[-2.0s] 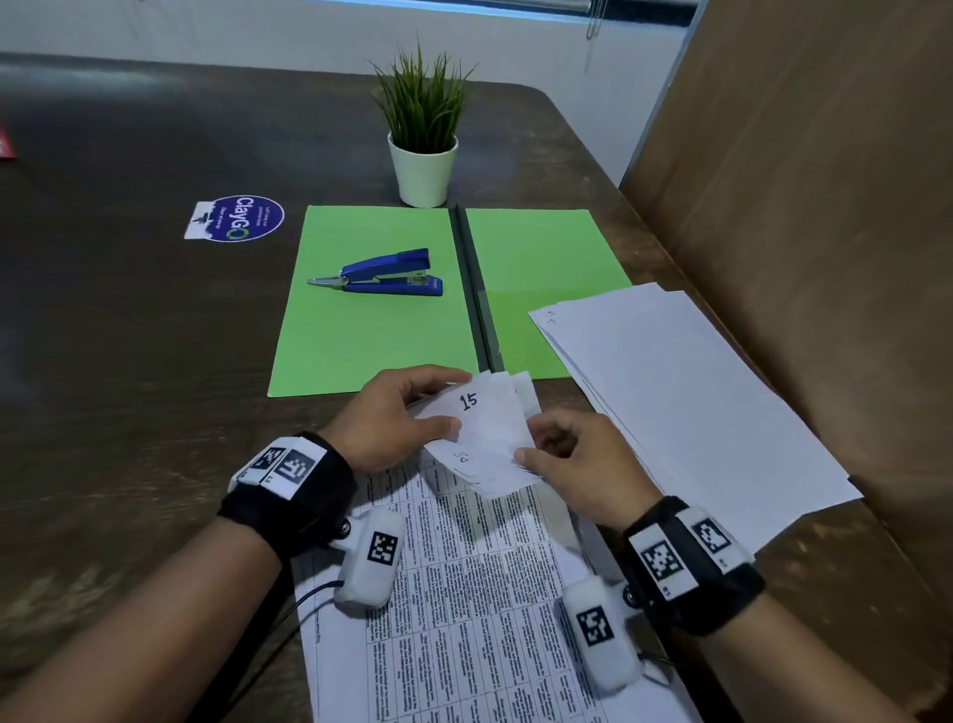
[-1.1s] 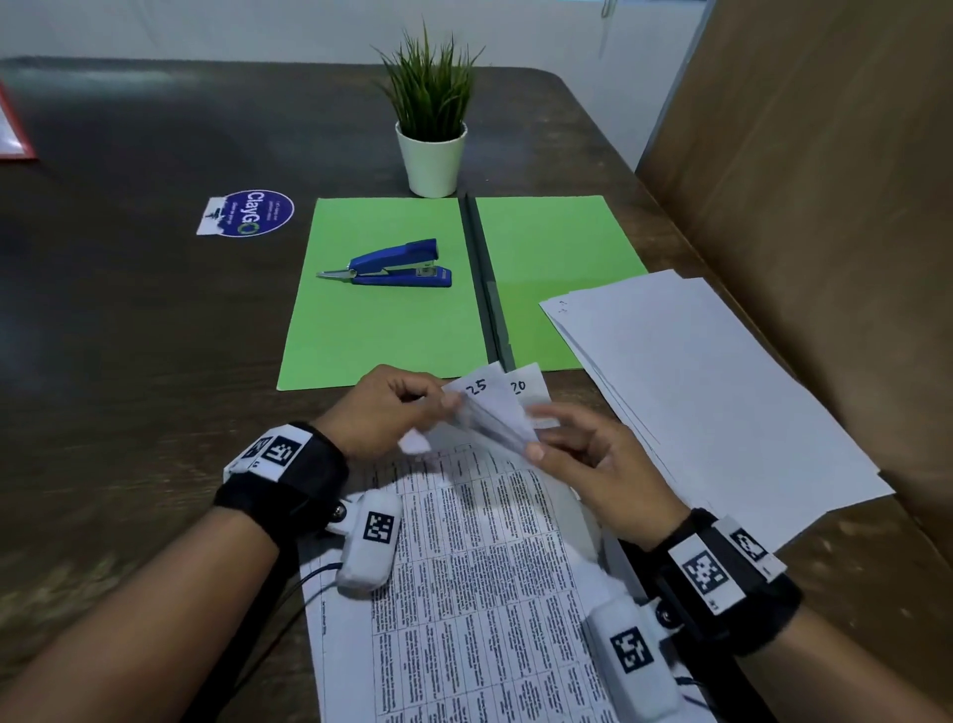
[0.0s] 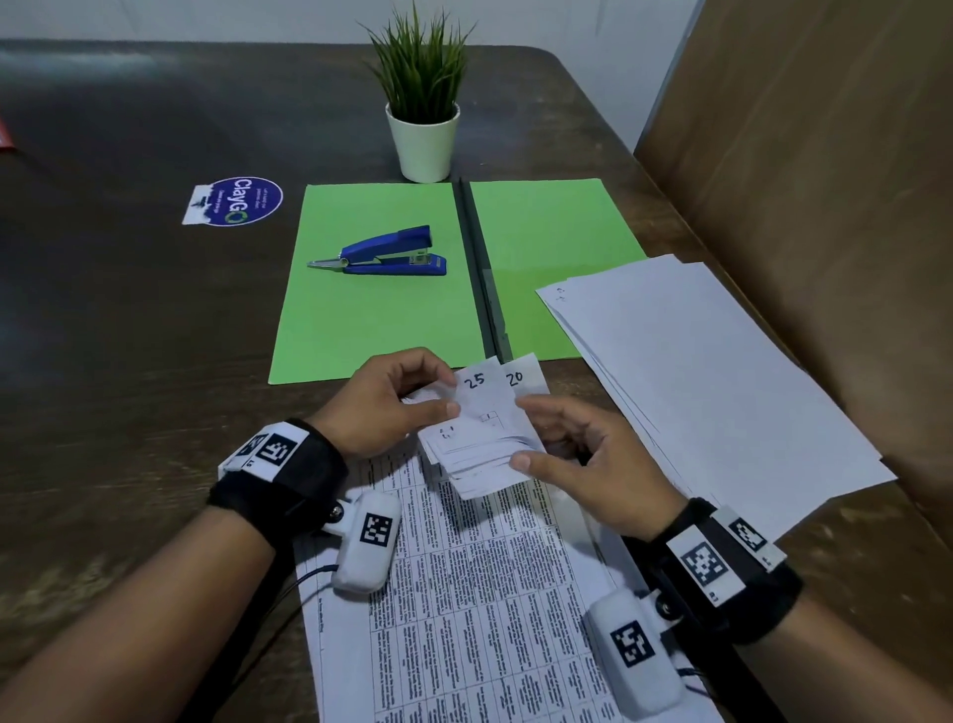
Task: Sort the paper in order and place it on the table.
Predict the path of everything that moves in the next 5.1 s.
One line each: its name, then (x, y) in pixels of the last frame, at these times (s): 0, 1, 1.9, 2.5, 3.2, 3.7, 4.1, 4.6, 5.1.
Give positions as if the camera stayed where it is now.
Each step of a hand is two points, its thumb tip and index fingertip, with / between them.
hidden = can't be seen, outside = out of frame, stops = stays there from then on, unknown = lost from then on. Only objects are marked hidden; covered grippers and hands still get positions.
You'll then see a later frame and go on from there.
stack of printed numbered papers: (476, 559) (479, 551) (476, 545) (476, 546) (469, 552) (471, 551) (501, 538) stops
printed sheet numbered 6: hidden hidden (501, 386) (528, 435) (547, 466) (600, 491) (761, 352) (752, 371) (734, 372)
left hand: (455, 409)/(449, 390) (450, 416)/(462, 403) (458, 408)/(469, 397) (450, 420)/(457, 419) (451, 429)/(453, 421) (461, 431)/(461, 415) (452, 421)/(458, 419) (455, 404)/(441, 398) (450, 408)/(435, 412)
right hand: (514, 462)/(516, 401) (485, 390)/(517, 428) (506, 403)/(513, 411) (518, 384)/(530, 394) (519, 385)/(549, 417) (590, 415)/(619, 432) (813, 190)/(825, 206) (626, 328)/(632, 338) (581, 336)/(605, 353)

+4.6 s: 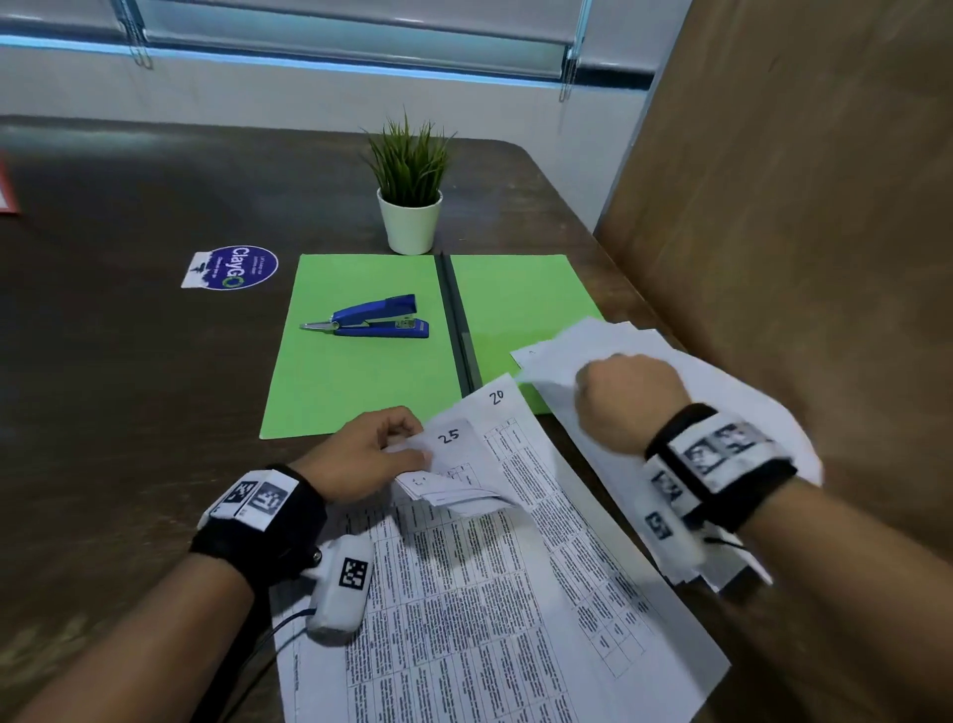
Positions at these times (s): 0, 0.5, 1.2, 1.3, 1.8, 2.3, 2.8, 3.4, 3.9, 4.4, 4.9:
stack of printed numbered papers: (479, 581) (478, 580) (458, 586) (458, 588) (450, 591) (450, 590) (451, 595) (450, 597) (443, 597) (445, 605) (469, 583)
printed sheet numbered 6: (692, 425) (680, 425) (673, 451) stops
printed sheet numbered 7: hidden hidden hidden hidden hidden hidden (476, 471) (465, 484) (496, 514) (574, 542) (745, 324)
left hand: (438, 456)/(425, 451) (432, 460)/(419, 464) (445, 430)/(412, 477) (439, 431)/(413, 473) (440, 436)/(416, 476) (441, 443)/(422, 475) (432, 486)/(435, 460) (435, 474)/(457, 460) (434, 482)/(429, 473) (432, 480)/(430, 466) (429, 485)/(442, 446)
right hand: (587, 387)/(594, 396) (550, 394)/(571, 409) (506, 482)/(515, 487) (504, 478)/(514, 480) (496, 481)/(500, 475) (505, 465)/(504, 471) (485, 466)/(501, 474) (478, 489)/(490, 500) (510, 461)/(532, 486) (594, 460)/(605, 481) (776, 182)/(781, 208)

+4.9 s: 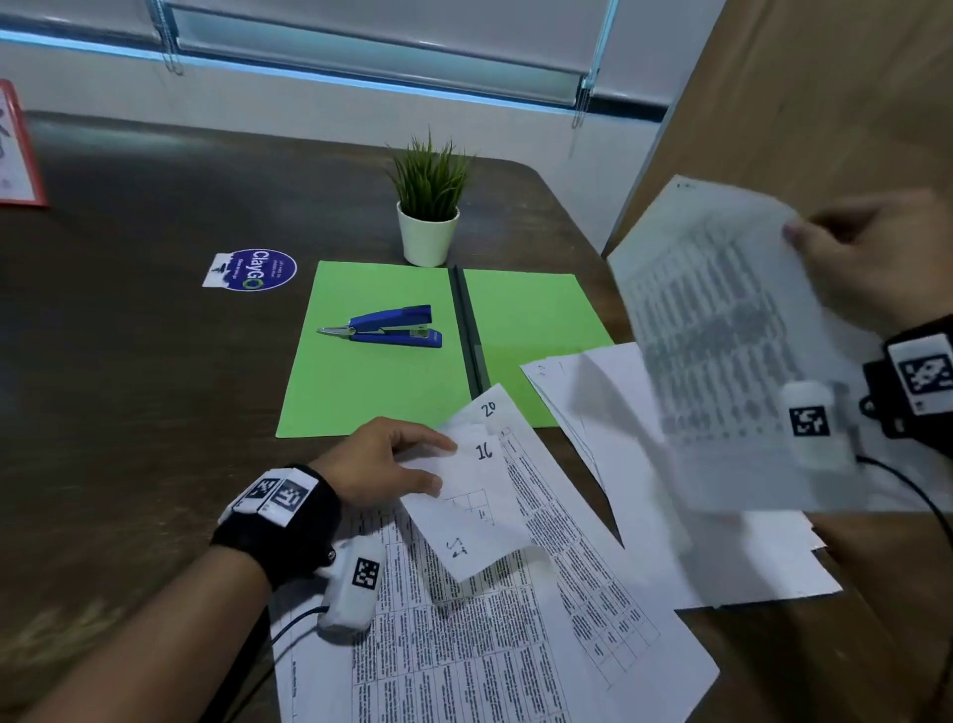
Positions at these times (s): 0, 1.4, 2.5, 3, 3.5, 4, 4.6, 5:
stack of printed numbered papers: (476, 589) (467, 585) (451, 589) (453, 592) (449, 593) (454, 598) (451, 600) (476, 590)
printed sheet numbered 7: (752, 350) (686, 469) stops
printed sheet numbered 8: hidden (485, 467) hidden hidden (467, 469) (475, 478) (531, 520) (678, 367)
left hand: (440, 491)/(455, 453) (438, 492)/(441, 486) (435, 486)/(429, 459) (441, 480)/(443, 469) stops
right hand: (786, 219)/(788, 244) (531, 444)/(554, 473) (473, 488)/(483, 496) (488, 471)/(475, 454) (479, 461)/(483, 480) (486, 475)/(521, 505) (546, 499)/(553, 506) (732, 254)/(753, 290)

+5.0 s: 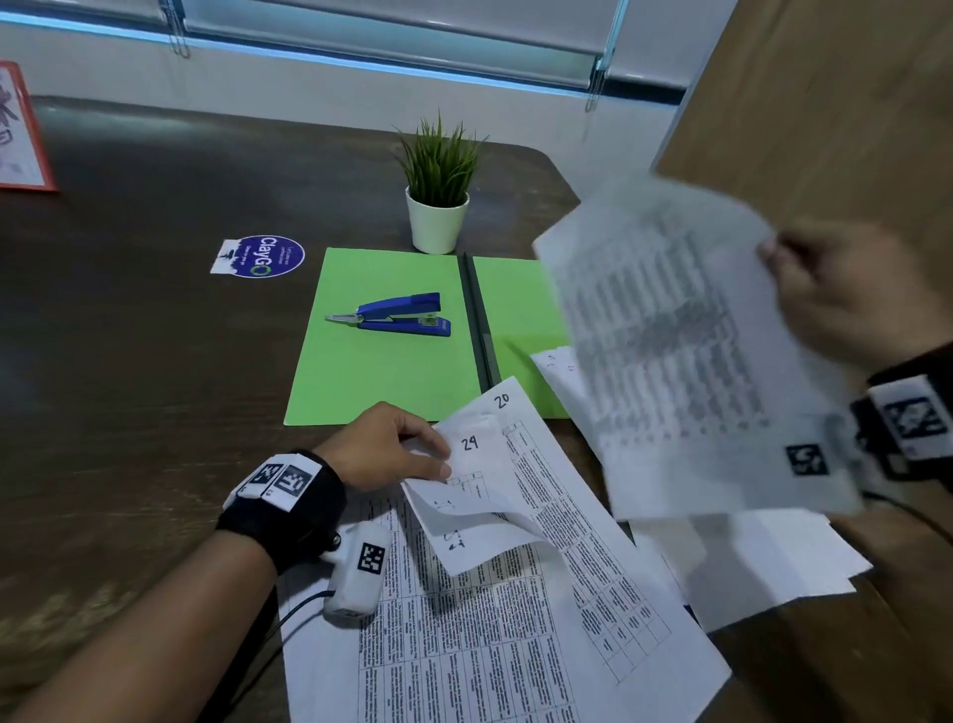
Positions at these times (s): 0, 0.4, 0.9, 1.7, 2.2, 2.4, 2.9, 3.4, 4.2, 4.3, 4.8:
stack of printed numbered papers: (484, 581) (485, 582) (485, 581) (469, 593) stops
printed sheet numbered 8: (697, 358) (698, 385) (692, 444) (705, 468) stops
left hand: (451, 475)/(448, 459) (450, 474)/(448, 459) (450, 474)/(449, 458) (462, 468)/(472, 430) (464, 475)/(465, 438) (456, 415)/(457, 461) (452, 474)/(462, 427) (452, 473)/(447, 457) (454, 462)/(461, 461) (454, 465)/(461, 461) (456, 475)/(457, 470)
right hand: (757, 239)/(778, 277) (670, 325)/(677, 341) (606, 427)/(621, 430) (498, 498)/(505, 466) (502, 507)/(492, 496) (493, 503)/(487, 502) (501, 492)/(501, 452) (505, 491)/(502, 443) (506, 483)/(501, 467) (499, 491)/(496, 476) (508, 483)/(504, 484)

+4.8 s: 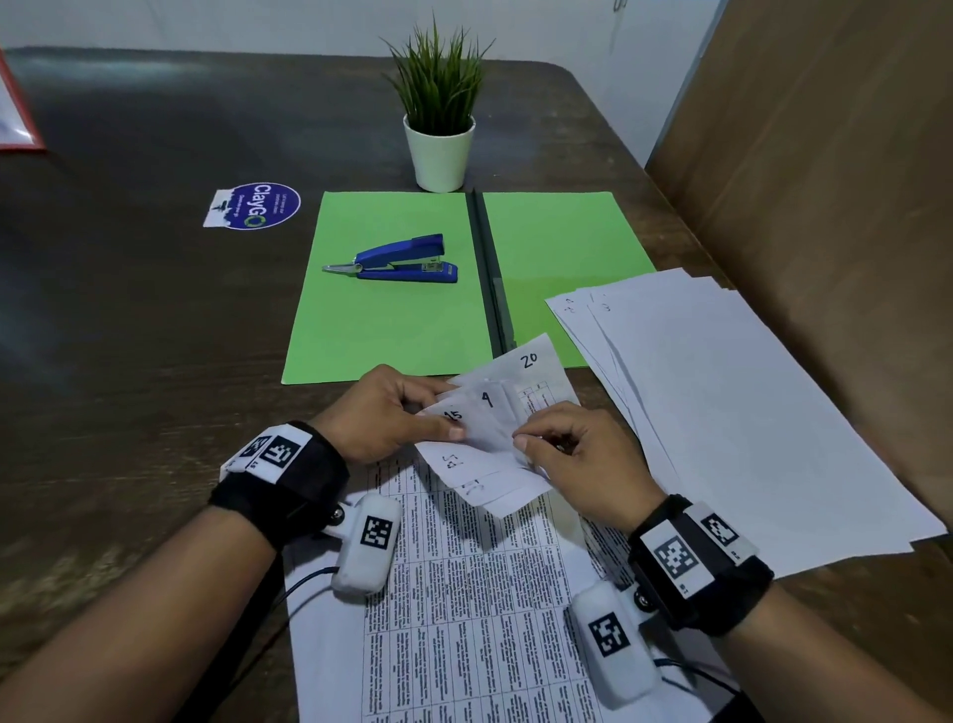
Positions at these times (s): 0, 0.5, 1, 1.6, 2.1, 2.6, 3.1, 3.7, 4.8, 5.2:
printed sheet numbered 9: hidden hidden hidden hidden (480, 405) (475, 408) (462, 412) (480, 404) (516, 460) (535, 468)
left hand: (459, 432)/(461, 427) (465, 401)/(473, 415) (455, 450)/(466, 407) (454, 436)/(452, 399) (458, 436)/(461, 425) (440, 445)/(456, 429) (447, 446)/(456, 430) (465, 432)/(472, 412) (451, 437)/(454, 434) (456, 431)/(456, 429)
right hand: (518, 439)/(514, 440) (497, 449)/(507, 437) (482, 466)/(503, 438) (495, 460)/(494, 442) (508, 424)/(514, 440) (500, 422)/(512, 405) (482, 423)/(505, 434) (500, 414)/(506, 436) (551, 401)/(579, 441) (573, 434)/(575, 447)

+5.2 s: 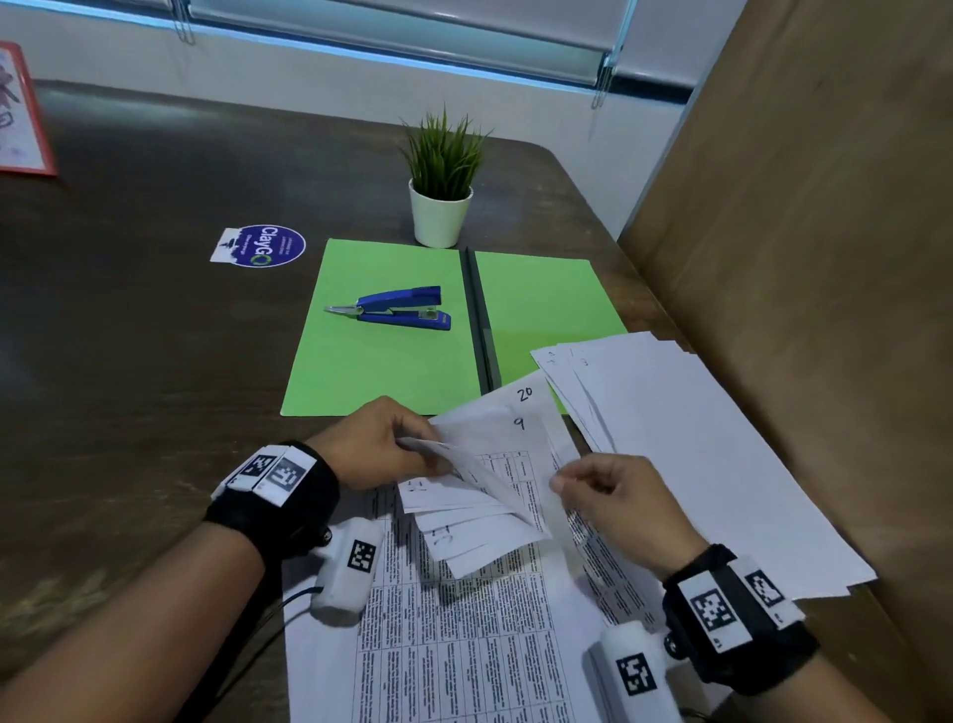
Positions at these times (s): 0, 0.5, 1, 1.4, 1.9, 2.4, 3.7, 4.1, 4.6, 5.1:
printed sheet numbered 9: (529, 499) (549, 508) (602, 462) (729, 364) (702, 449) (704, 462) (704, 462) (704, 462) (704, 462) hidden
printed sheet numbered 10: hidden hidden (459, 451) (469, 451) (477, 444) (475, 447) (524, 499) (584, 481) (727, 365) (698, 447)
left hand: (450, 467)/(449, 465) (447, 468)/(450, 468) (447, 461)/(447, 458) (443, 456)/(443, 455) (447, 451)/(417, 428) (442, 448)/(421, 422) (441, 458)/(432, 460) (438, 453)/(429, 456) (438, 451)/(437, 455) (439, 448)/(438, 454)
right hand: (556, 475)/(558, 487) (543, 478)/(557, 492) (659, 402)/(667, 419) (753, 262)/(762, 276) (600, 436)/(607, 430) (485, 451)/(498, 460) (537, 456)/(554, 476) (624, 407)/(631, 420) (752, 244)/(757, 260) (599, 413)/(601, 409)

